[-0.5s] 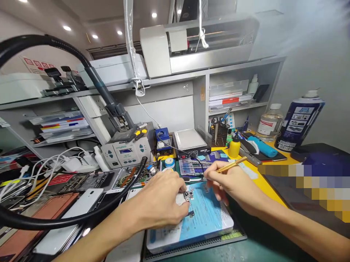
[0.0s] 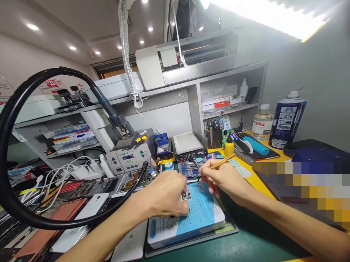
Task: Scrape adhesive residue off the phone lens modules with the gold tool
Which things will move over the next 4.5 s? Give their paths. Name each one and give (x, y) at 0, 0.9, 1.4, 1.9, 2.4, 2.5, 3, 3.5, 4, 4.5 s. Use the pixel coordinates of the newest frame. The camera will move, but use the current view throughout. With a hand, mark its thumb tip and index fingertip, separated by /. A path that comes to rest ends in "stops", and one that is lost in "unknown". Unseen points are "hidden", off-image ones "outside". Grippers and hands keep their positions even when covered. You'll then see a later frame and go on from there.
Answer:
gold craft knife: (220, 163) (219, 164) (214, 167) (214, 170) (214, 172) (215, 173) (216, 172) (219, 170) (218, 168) (212, 169)
dual-lens phone camera module: (186, 196) (170, 186) (184, 185) (190, 182) (189, 181) (189, 181) (187, 182) (185, 192) (187, 195) (188, 195)
left hand: (184, 205)/(183, 197) (163, 187)/(178, 200) (181, 193)/(181, 184) (187, 189)/(188, 183) (192, 188)/(191, 183) (192, 188)/(192, 184) (187, 187)/(187, 182) (185, 194)/(185, 190) (177, 196)/(185, 194) (177, 207)/(188, 205)
right hand: (196, 167)/(197, 173) (197, 170)/(202, 176) (191, 170)/(195, 180) (192, 177)/(186, 176) (192, 181)/(190, 174) (192, 182)/(189, 175) (193, 173)/(190, 174) (196, 172)/(192, 170) (194, 170)/(192, 171) (191, 174)/(200, 183)

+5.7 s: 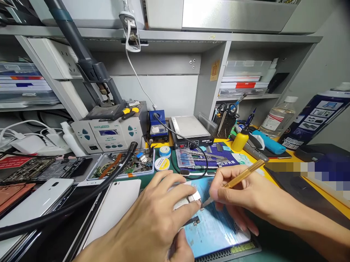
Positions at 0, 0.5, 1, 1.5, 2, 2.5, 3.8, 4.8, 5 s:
left hand: (176, 224)/(204, 206) (174, 212)/(200, 205) (179, 211)/(200, 207) (178, 211)/(201, 206) (185, 220)/(201, 206) (187, 218)/(200, 207) (187, 219)/(199, 207) (191, 222)/(198, 208) (190, 222)/(199, 208)
right hand: (207, 194)/(215, 198) (207, 195)/(214, 201) (210, 196)/(218, 200) (207, 197)/(217, 203) (210, 199)/(217, 203) (211, 200)/(218, 201) (213, 206)/(217, 206) (212, 204)/(217, 204) (211, 203)/(217, 204)

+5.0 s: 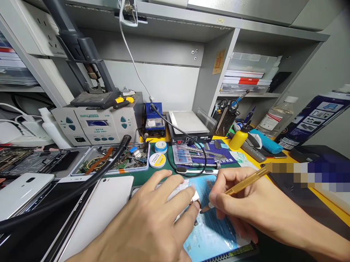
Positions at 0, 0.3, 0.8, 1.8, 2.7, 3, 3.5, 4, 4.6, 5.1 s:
left hand: (188, 226)/(198, 210) (183, 224)/(198, 209) (187, 226)/(198, 209) (191, 227)/(202, 205) (174, 220)/(194, 206) (172, 225)/(191, 211) (176, 220)/(197, 208) stops
right hand: (211, 203)/(217, 205) (211, 204)/(221, 205) (211, 204)/(216, 206) (213, 194)/(223, 199) (202, 203)/(209, 207) (198, 207)/(208, 212) (201, 206)/(211, 213) (198, 208)/(210, 214) (201, 206)/(210, 212) (205, 208)/(213, 213)

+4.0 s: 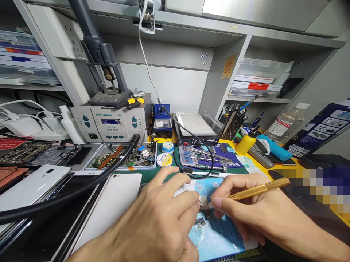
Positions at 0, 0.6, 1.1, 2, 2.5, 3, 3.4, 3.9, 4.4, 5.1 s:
gold craft knife: (249, 193) (251, 195) (250, 194) (251, 201) (254, 205) (253, 205) (254, 206) (258, 207) (257, 207) (255, 204)
left hand: (186, 219)/(207, 207) (187, 220)/(205, 209) (187, 218)/(205, 208) (187, 219)/(204, 209) (187, 218)/(204, 207) (187, 221)/(205, 210) (187, 217)/(203, 209) (188, 222)/(202, 213) (187, 218)/(198, 213) (188, 219)/(206, 207)
right hand: (206, 208)/(217, 215) (209, 207)/(218, 213) (212, 208)/(220, 214) (208, 208)/(218, 218) (211, 209)/(219, 219) (210, 209)/(221, 218) (210, 210)/(219, 222) (210, 211)/(219, 220) (211, 204)/(220, 222) (211, 210)/(223, 217)

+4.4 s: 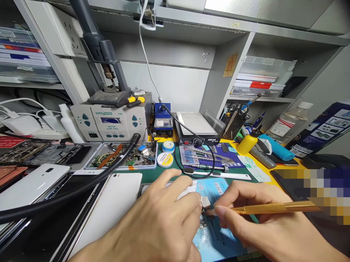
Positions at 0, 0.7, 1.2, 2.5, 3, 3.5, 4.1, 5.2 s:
gold craft knife: (261, 209) (259, 206) (257, 204) (256, 200) stops
left hand: (189, 219)/(200, 214) (190, 220)/(208, 208) (192, 220)/(206, 212) (190, 221)/(209, 209) (191, 220)/(207, 211) (195, 223)/(206, 219) (194, 224)/(207, 219) (200, 223)/(207, 217)
right hand: (213, 205)/(223, 223) (214, 211)/(226, 218) (210, 210)/(218, 219) (216, 211)/(225, 213) (224, 219)/(233, 215) (224, 215)/(230, 216) (223, 217)/(229, 218) (228, 216)/(229, 217)

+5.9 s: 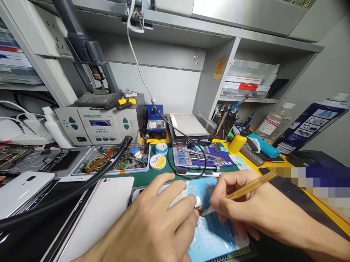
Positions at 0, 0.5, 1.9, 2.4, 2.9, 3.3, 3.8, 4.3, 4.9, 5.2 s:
gold craft knife: (241, 192) (242, 193) (243, 193) (245, 196) (244, 199) (245, 199) (246, 199) (249, 203) (252, 204) (253, 207)
left hand: (183, 223)/(198, 218) (180, 223)/(198, 218) (187, 221)/(201, 215) (186, 226)/(201, 218) (189, 226)/(199, 217) (189, 224)/(199, 218) (188, 226)/(199, 220) (189, 224)/(198, 216) (189, 228)/(200, 220) (192, 224)/(199, 215)
right hand: (215, 212)/(219, 213) (215, 209)/(220, 211) (221, 212)/(224, 208) (221, 215)/(223, 214) (218, 218)/(221, 220) (220, 219)/(222, 219) (221, 219)/(222, 218) (215, 216)/(225, 220) (213, 213)/(225, 221) (211, 214)/(226, 223)

